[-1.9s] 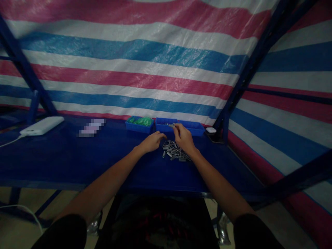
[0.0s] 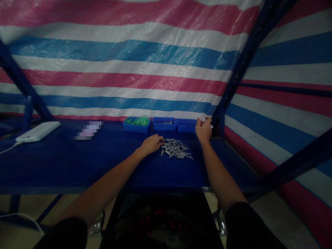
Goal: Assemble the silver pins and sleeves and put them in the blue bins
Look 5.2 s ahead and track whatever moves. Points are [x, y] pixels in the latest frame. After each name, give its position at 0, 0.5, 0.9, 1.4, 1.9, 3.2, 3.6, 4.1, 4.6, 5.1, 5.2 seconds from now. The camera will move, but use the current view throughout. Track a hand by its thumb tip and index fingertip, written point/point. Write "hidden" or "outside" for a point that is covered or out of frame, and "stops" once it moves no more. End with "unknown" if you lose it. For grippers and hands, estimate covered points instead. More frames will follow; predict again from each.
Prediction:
silver pin with sleeve: hidden hidden hidden [163, 145] [161, 134] hidden hidden hidden hidden hidden hidden
silver pin with sleeve: hidden hidden hidden hidden hidden [159, 133] [171, 121] hidden hidden hidden hidden
silver pin with sleeve: [162, 153] [162, 153] [162, 153] [162, 153] [162, 153] [162, 153] [162, 153] [160, 146] [157, 133] [160, 130] [160, 130]
left hand: [162, 144]/[163, 143] [157, 133]/[157, 136] [158, 128]/[158, 136] [162, 148]/[163, 146] [160, 130]/[160, 138] [157, 129]/[157, 137] [165, 143]/[159, 147] [158, 147]/[157, 147] [155, 129]/[155, 137] [161, 133]/[161, 132] [161, 133]/[161, 131]
right hand: [198, 118]/[205, 117] [166, 130]/[165, 129] [164, 132]/[163, 134] [191, 122]/[194, 123] [162, 135]/[161, 132] [160, 134]/[160, 135] [174, 121]/[173, 127] [173, 124]/[175, 123] [159, 135]/[157, 132] [162, 129]/[162, 133] [162, 129]/[162, 134]

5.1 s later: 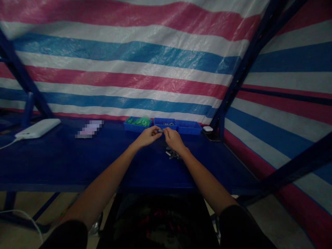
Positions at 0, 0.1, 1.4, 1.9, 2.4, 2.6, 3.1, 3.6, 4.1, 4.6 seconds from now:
silver pin with sleeve: hidden hidden [160, 149] [160, 149] [159, 141] [157, 138] [158, 132] [160, 132] [161, 130] [185, 123]
left hand: [162, 134]/[162, 132] [162, 134]/[162, 131] [162, 141]/[163, 144] [160, 154]/[159, 151] [160, 141]/[157, 144] [159, 136]/[156, 140] [157, 131]/[159, 133] [159, 131]/[158, 134] [161, 130]/[160, 131] [168, 141]/[167, 141]
right hand: [163, 130]/[163, 134] [163, 130]/[163, 135] [168, 133]/[167, 132] [161, 137]/[160, 136] [159, 142]/[159, 140] [158, 140]/[158, 138] [159, 135]/[159, 132] [160, 135]/[160, 132] [162, 131]/[162, 131] [181, 125]/[179, 118]

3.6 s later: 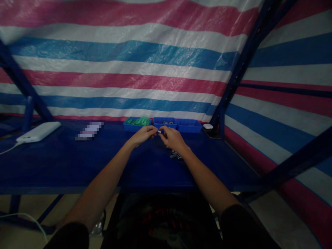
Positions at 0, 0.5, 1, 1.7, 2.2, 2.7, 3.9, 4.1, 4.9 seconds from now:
silver pin with sleeve: [159, 131] [160, 129] [184, 122] hidden hidden hidden hidden hidden hidden
silver pin with sleeve: hidden hidden hidden [164, 138] [162, 131] [162, 131] hidden hidden hidden
left hand: [158, 130]/[158, 133] [160, 129]/[159, 130] [167, 140]/[166, 140] [164, 137]/[163, 142] [162, 132]/[162, 131] [160, 128]/[159, 135] [161, 134]/[160, 137] [160, 132]/[159, 135] [160, 130]/[161, 133]
right hand: [160, 134]/[159, 131] [162, 130]/[161, 130] [180, 123]/[178, 117] [165, 134]/[164, 132] [164, 131]/[165, 137] [161, 134]/[162, 130] [163, 132]/[163, 132] [164, 132]/[162, 132] [164, 128]/[163, 129]

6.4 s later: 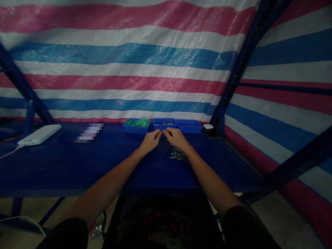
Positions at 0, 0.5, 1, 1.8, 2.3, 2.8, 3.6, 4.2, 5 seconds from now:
silver pin with sleeve: [162, 131] [187, 119] hidden hidden hidden hidden hidden hidden hidden
silver pin with sleeve: hidden hidden [168, 141] [164, 130] [165, 131] [171, 121] hidden hidden hidden
silver pin with sleeve: hidden hidden hidden hidden hidden hidden [161, 135] [161, 131] [197, 117]
left hand: [162, 134]/[162, 138] [165, 139]/[166, 139] [166, 143]/[168, 144] [163, 134]/[164, 133] [163, 133]/[164, 131] [166, 139]/[169, 135] [160, 134]/[160, 140] [159, 132]/[160, 133] [164, 147]/[166, 146]
right hand: [164, 131]/[166, 137] [185, 121]/[188, 120] [174, 145]/[174, 143] [165, 130]/[166, 132] [167, 128]/[168, 136] [172, 122]/[170, 120] [162, 138]/[161, 135] [162, 134]/[162, 131] [192, 116]/[193, 106]

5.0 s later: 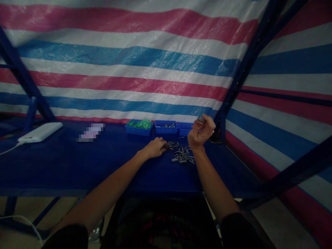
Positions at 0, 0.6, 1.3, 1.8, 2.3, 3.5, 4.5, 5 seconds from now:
silver pin with sleeve: hidden [162, 144] [162, 134] [193, 115] hidden hidden hidden hidden
silver pin with sleeve: hidden hidden hidden hidden [163, 142] [179, 122] hidden hidden
left hand: [166, 150]/[167, 148] [157, 143]/[158, 145] [160, 133]/[160, 137] [159, 144]/[160, 141] [160, 140]/[161, 139] [170, 140]/[169, 139] [161, 137]/[161, 137] [161, 141]/[163, 140]
right hand: [196, 120]/[198, 110] [169, 135]/[169, 132] [165, 133]/[164, 136] [191, 120]/[194, 116] [175, 131]/[175, 127] [178, 122]/[177, 124] [163, 147]/[160, 150] unknown

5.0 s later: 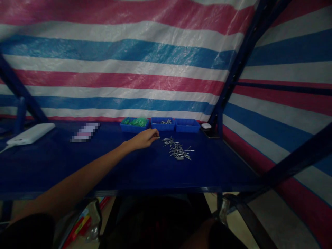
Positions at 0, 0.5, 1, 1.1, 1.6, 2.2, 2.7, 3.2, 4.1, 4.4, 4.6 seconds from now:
silver pin with sleeve: [159, 138] [150, 137] [156, 130] [158, 130] [157, 132] hidden hidden hidden hidden hidden hidden
silver pin with sleeve: hidden hidden hidden hidden hidden hidden hidden hidden [161, 134] [182, 119] hidden
pile of silver pins and sleeves: [178, 150] [178, 150] [178, 150] [178, 150] [178, 150] [174, 152] [163, 144] [163, 145] [166, 145] stops
left hand: [156, 139]/[158, 138] [151, 135]/[152, 137] [157, 126]/[157, 130] [158, 130]/[158, 130] [156, 129]/[157, 136] [169, 149]/[170, 141] [161, 144]/[160, 143] [155, 142]/[154, 144] [159, 133]/[159, 138] [159, 139]/[159, 140] [159, 143]/[158, 143]

